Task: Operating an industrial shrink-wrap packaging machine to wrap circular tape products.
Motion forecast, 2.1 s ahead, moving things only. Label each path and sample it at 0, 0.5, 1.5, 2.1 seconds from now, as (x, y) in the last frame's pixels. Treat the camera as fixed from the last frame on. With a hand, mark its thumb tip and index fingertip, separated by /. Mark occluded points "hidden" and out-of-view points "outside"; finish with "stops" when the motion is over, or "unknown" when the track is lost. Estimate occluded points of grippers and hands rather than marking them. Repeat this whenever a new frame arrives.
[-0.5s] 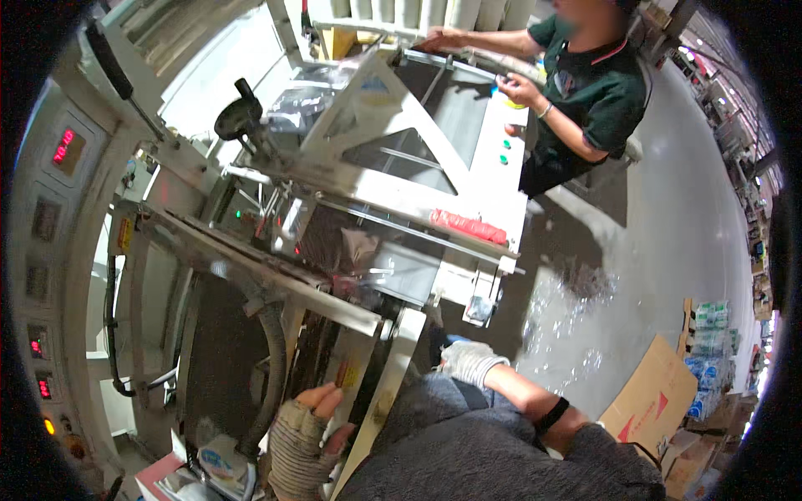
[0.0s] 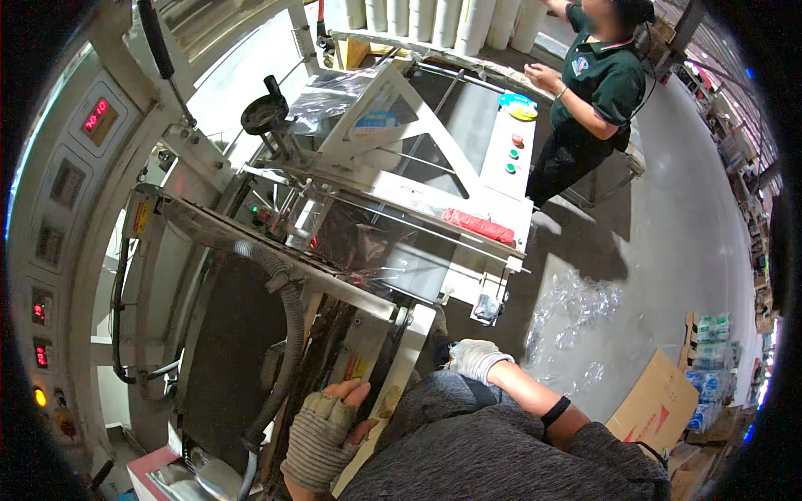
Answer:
left hand: (374, 423)/(367, 388) (234, 396)/(222, 384) unknown
right hand: (451, 362)/(459, 361) (452, 361)/(461, 356) (466, 361)/(470, 359) (422, 258)/(417, 261)

